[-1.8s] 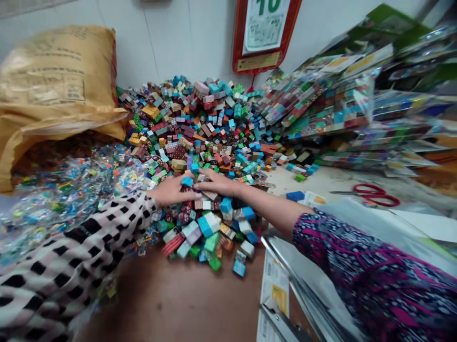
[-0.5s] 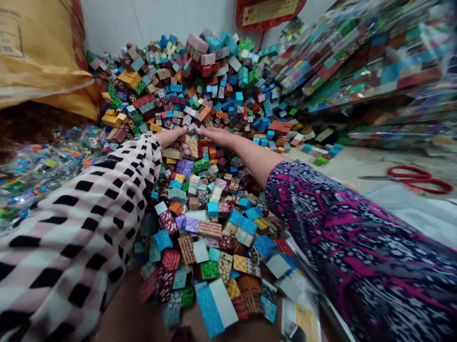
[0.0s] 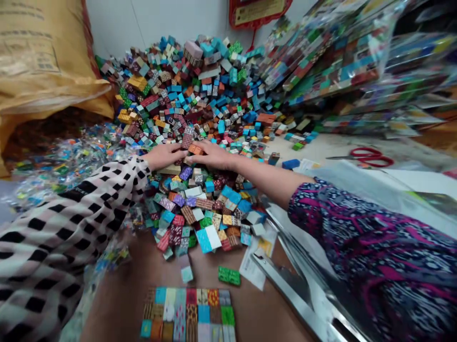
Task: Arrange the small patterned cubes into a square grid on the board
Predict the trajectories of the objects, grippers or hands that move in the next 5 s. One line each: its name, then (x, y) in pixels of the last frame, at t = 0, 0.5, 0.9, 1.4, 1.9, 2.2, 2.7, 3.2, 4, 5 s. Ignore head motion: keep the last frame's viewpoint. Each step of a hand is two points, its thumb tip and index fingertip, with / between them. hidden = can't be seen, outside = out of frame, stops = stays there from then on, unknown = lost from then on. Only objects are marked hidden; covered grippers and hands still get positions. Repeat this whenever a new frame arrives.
flat grid of patterned cubes: (187, 315) (187, 315) (187, 315) (187, 315) (204, 323) (199, 333) (173, 339) (174, 338) (172, 341) outside
blue and white cube block: (208, 239) (208, 239) (208, 239) (233, 264) outside outside outside stops
green patterned cube pair: (229, 276) (229, 276) (229, 276) (229, 276) (229, 276) (229, 276) (236, 296) (234, 336) outside outside
green and pale blue cube pair: hidden hidden hidden hidden hidden hidden outside outside (230, 340) (126, 334)
left hand: (188, 151)/(188, 150) (172, 191)/(169, 165) outside/(174, 310) outside/(193, 296) outside/(199, 297) outside/(192, 303) outside/(211, 314) outside/(211, 306) outside/(206, 309) outside/(136, 301)
right hand: (185, 157)/(188, 142) (184, 200)/(185, 171) (216, 287)/(214, 247) (221, 291)/(226, 263) outside/(228, 332) outside/(227, 323) (239, 310)/(230, 300) outside/(229, 310) (235, 307)/(222, 285) (151, 314)/(142, 305)

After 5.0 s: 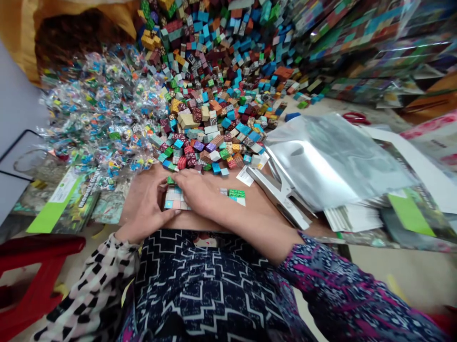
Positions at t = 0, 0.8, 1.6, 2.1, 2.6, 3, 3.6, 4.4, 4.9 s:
flat grid of patterned cubes: (186, 200) (187, 198) (202, 199) (202, 199) (202, 199) (199, 200) (195, 200) stops
green patterned cube pair: (236, 194) (236, 194) (236, 194) (236, 194) (237, 193) (226, 193) (235, 193) stops
right hand: (180, 184)/(172, 184) (190, 184)/(175, 183) (250, 212)/(239, 212) (252, 203)/(243, 205) (232, 206)/(233, 183) (218, 221)/(218, 186) (255, 213)/(246, 212) (231, 212)/(226, 213) (222, 211)/(219, 214)

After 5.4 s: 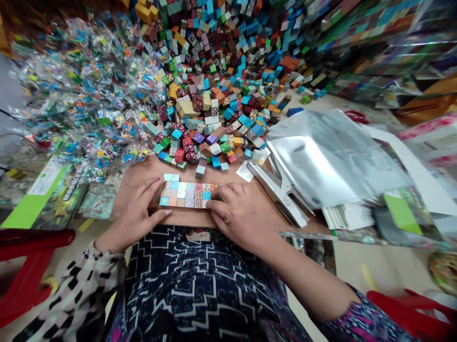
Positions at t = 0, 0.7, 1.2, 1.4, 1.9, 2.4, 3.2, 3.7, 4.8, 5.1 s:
grey and mauve cube pair: (201, 167) (201, 167) (201, 167) (201, 167) (201, 167) (200, 168) (193, 174) (187, 173) (187, 172) hidden
left hand: (170, 209)/(165, 179) (170, 210)/(164, 179) (169, 210)/(163, 180) (169, 210)/(163, 181) (167, 208)/(163, 181) (175, 208)/(168, 177) (177, 204)/(173, 174) (179, 210)/(176, 175) (196, 207)/(196, 184) (203, 171)/(204, 154)
right hand: (210, 207)/(206, 208) (195, 206)/(189, 206) (181, 208)/(175, 204) (178, 208)/(172, 204) (166, 212)/(167, 207) (199, 173)/(194, 163) (200, 178)/(197, 174) (212, 177)/(208, 171) (216, 166)/(219, 163) (216, 167)/(219, 164)

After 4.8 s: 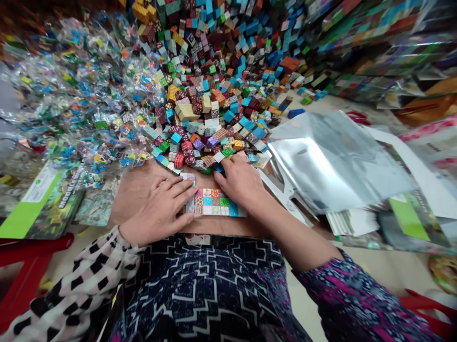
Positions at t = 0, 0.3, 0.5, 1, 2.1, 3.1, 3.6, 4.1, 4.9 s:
brown striped cube pair: hidden hidden (215, 168) (212, 175) (214, 180) (215, 185) hidden hidden (202, 183)
pale grey cube pair: hidden hidden hidden hidden hidden hidden (226, 170) (224, 184) (215, 185)
left hand: (197, 213)/(197, 189) (204, 176)/(205, 158) (208, 166)/(206, 161) (200, 177)/(205, 171) (206, 182)/(207, 178) (208, 218)/(209, 181) (217, 217)/(219, 181) (217, 215)/(219, 180) (188, 214)/(191, 180)
right hand: (217, 170)/(220, 167) (217, 171)/(220, 167) (220, 168)/(224, 154) (222, 178)/(217, 174) (227, 181)/(217, 179) (231, 186)/(221, 184) (230, 175)/(225, 165) (229, 182)/(222, 182) (211, 208)/(212, 178)

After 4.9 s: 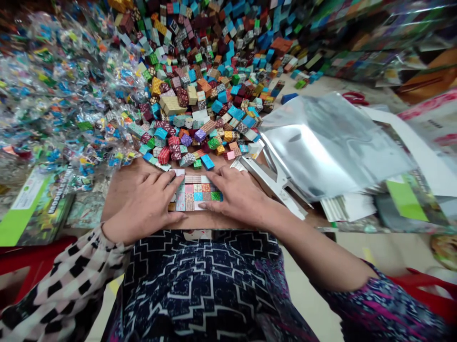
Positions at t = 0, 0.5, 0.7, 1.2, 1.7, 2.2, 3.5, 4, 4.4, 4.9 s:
flat grid of patterned cubes: (194, 194) (213, 197) stops
red patterned cube pair: (235, 149) (232, 156) (226, 156) (223, 176) (225, 176) (229, 175) (222, 177) (220, 178) hidden hidden
left hand: (181, 211)/(182, 177) (195, 213)/(197, 178) (203, 213)/(208, 176) (208, 209)/(211, 177) (211, 210)/(217, 177) (220, 209)/(226, 178) (215, 210)/(216, 181) (214, 208)/(214, 180) (214, 206)/(213, 180) (210, 209)/(209, 176)
right hand: (203, 203)/(203, 173) (232, 159)/(231, 147) (227, 157)/(227, 155) (223, 175)/(224, 176) (232, 171)/(219, 168) (231, 171)/(220, 168) (219, 175)/(216, 176) (217, 170)/(219, 176) (214, 195)/(210, 176) (216, 213)/(210, 168)

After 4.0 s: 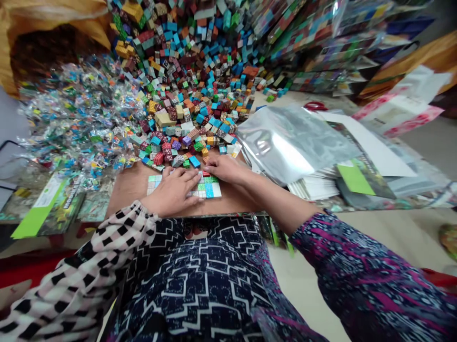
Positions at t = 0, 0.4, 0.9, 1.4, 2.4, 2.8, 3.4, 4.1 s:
flat grid of patterned cubes: (200, 188) (200, 188) (200, 188) (187, 186) (193, 195) stops
grey-green cube pair: hidden hidden hidden hidden (153, 162) (153, 162) (153, 162) (159, 169)
left hand: (202, 197)/(202, 176) (201, 196)/(201, 176) (199, 199)/(198, 173) (175, 200)/(174, 170) (185, 206)/(186, 183) (178, 209)/(173, 174) (155, 183)/(157, 174) (149, 169)/(155, 166)
right hand: (204, 168)/(207, 173) (202, 187)/(199, 173) (205, 203)/(199, 167) (201, 203)/(198, 167) (196, 205)/(196, 177) (196, 164)/(200, 163) (202, 160)/(202, 156) (185, 172)/(186, 172)

